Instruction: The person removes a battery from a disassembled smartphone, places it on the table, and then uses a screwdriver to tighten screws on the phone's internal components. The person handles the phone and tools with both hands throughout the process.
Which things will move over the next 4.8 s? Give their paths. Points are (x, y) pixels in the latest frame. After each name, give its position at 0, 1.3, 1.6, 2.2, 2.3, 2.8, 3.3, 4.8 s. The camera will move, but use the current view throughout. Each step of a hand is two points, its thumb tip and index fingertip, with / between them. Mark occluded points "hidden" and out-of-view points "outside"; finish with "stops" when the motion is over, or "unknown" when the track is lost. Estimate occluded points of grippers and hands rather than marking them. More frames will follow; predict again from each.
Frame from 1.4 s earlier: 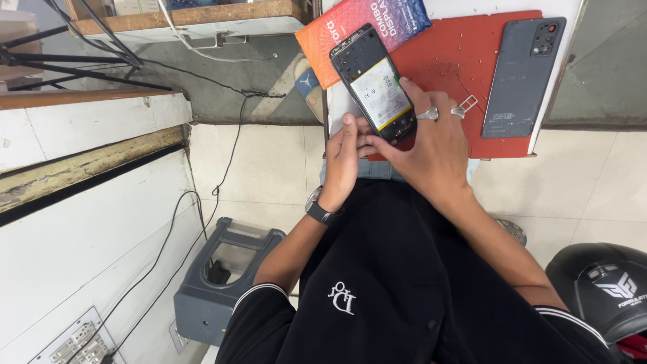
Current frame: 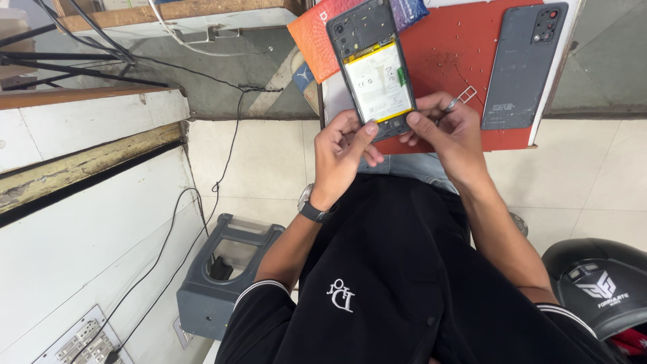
open smartphone with exposed battery: (372, 71) (417, 146) (413, 150) (396, 138) (395, 132) (393, 134) (403, 124) (400, 109)
left hand: (373, 126)/(376, 119) (398, 107)/(399, 114) (391, 110)/(395, 120) (374, 97)/(384, 110) (377, 100)/(385, 111) (371, 97)/(385, 105) (372, 110)/(381, 100) (389, 110)/(393, 99)
right hand: (415, 116)/(412, 110) (444, 97)/(432, 109) (440, 96)/(426, 112) (432, 110)/(415, 107) (432, 106)/(416, 105) (425, 126)/(411, 121) (428, 104)/(421, 106) (415, 120)/(413, 129)

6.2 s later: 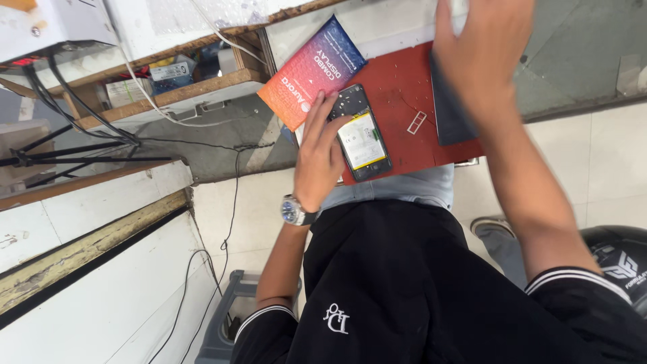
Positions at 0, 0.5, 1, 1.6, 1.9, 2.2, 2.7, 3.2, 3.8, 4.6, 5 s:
red and black precision screwdriver: hidden hidden (475, 10) (400, 115) (394, 120) (377, 115) (362, 111) (373, 101) (381, 93) (383, 93) (381, 120)
left hand: (332, 138)/(347, 119) (379, 109)/(377, 97) (337, 115)/(330, 113) (358, 130)/(342, 124) (357, 134)/(344, 128) (347, 126)/(333, 118) (342, 128)/(328, 114) (339, 126)/(318, 109) (339, 115)/(319, 104) (337, 117)/(321, 106) (332, 127)/(325, 117)

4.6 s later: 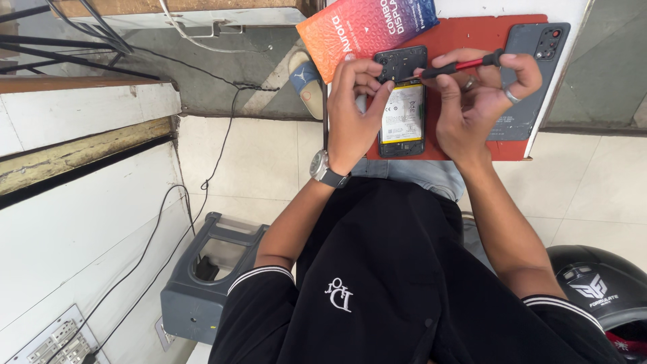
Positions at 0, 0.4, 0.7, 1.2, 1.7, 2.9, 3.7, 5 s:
red and black precision screwdriver: (452, 68) (435, 99) (409, 106) (401, 95) (400, 86) (409, 92) (426, 76) (416, 77)
left hand: (390, 84)/(377, 66) (384, 94)/(383, 80) (381, 84)/(377, 72) (379, 81)/(367, 69) (378, 80)/(365, 68) (380, 81)/(368, 72) stops
right hand: (445, 73)/(495, 60) (428, 100)/(424, 83) (401, 107)/(394, 88) (405, 96)/(396, 82) (415, 86)/(395, 73) (411, 94)/(402, 82) (410, 81)/(414, 73) (400, 80)/(408, 73)

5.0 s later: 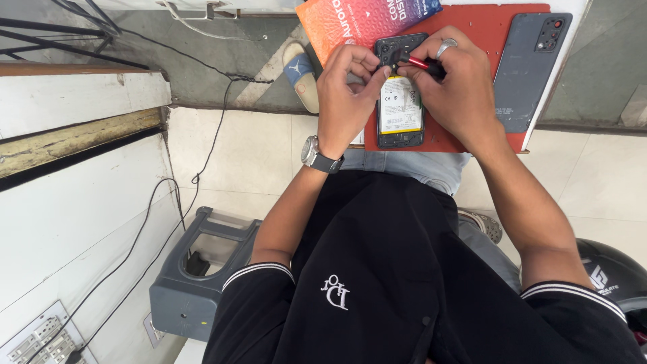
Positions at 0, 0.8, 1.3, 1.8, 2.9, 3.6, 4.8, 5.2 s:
red and black precision screwdriver: (424, 66) (440, 55) (462, 51) (434, 59) (432, 62) (424, 59) (419, 68) (422, 71)
left hand: (388, 69)/(375, 62) (390, 69)/(377, 60) (390, 83)/(388, 65) (390, 82)/(385, 65) (390, 82)/(385, 66) (389, 81)/(386, 66) (371, 75)/(354, 59) (369, 78)/(354, 63)
right hand: (406, 69)/(415, 62) (426, 50)/(429, 47) (439, 57)/(509, 21) (423, 63)/(465, 34) (421, 64)/(461, 50) (424, 64)/(441, 62) (414, 64)/(436, 61) (399, 74)/(433, 60)

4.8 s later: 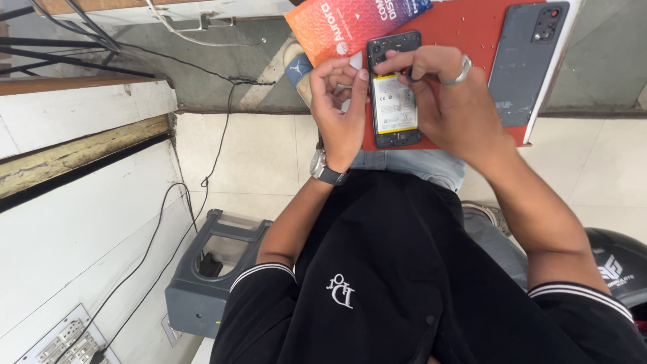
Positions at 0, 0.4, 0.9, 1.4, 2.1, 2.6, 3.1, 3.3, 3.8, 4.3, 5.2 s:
open smartphone with exposed battery: (395, 90) (392, 99) (387, 108) (397, 97) stops
red and black precision screwdriver: (406, 71) (410, 73) (440, 98) (470, 123) (484, 72) (480, 70) (459, 63) (455, 60) (459, 60) (506, 61) (492, 64)
left hand: (364, 78)/(346, 63) (362, 81)/(346, 68) (367, 61)/(358, 49) (462, 59)/(466, 51) (406, 80)/(395, 61) (413, 79)/(397, 52) (420, 75)/(402, 41) (422, 79)/(403, 42) (424, 77)/(409, 45) (430, 67)/(432, 58) (415, 78)/(395, 66)
right hand: (402, 67)/(422, 64) (389, 77)/(419, 63) (380, 98)/(390, 87) (448, 127)/(494, 137) (480, 80)/(542, 75) (472, 75)/(537, 66) (455, 67)/(505, 57) (452, 64)/(495, 53) (454, 64)/(500, 58) (497, 62)/(557, 65) (482, 66)/(552, 61)

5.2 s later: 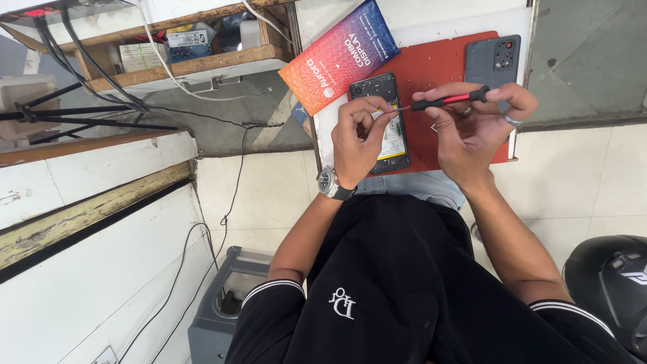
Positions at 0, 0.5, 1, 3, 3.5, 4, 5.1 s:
red and black precision screwdriver: (442, 101) (418, 98) (409, 99) (393, 113) (390, 116) (397, 115) (419, 113)
left hand: (389, 114)/(368, 108) (391, 107)/(374, 94) (393, 113)/(375, 94) unknown
right hand: (437, 102)/(484, 96) (422, 101)/(447, 95) (407, 103)/(425, 97) (386, 118)/(399, 111) (381, 119)/(400, 114) (386, 113)/(403, 106) (416, 117)/(428, 112)

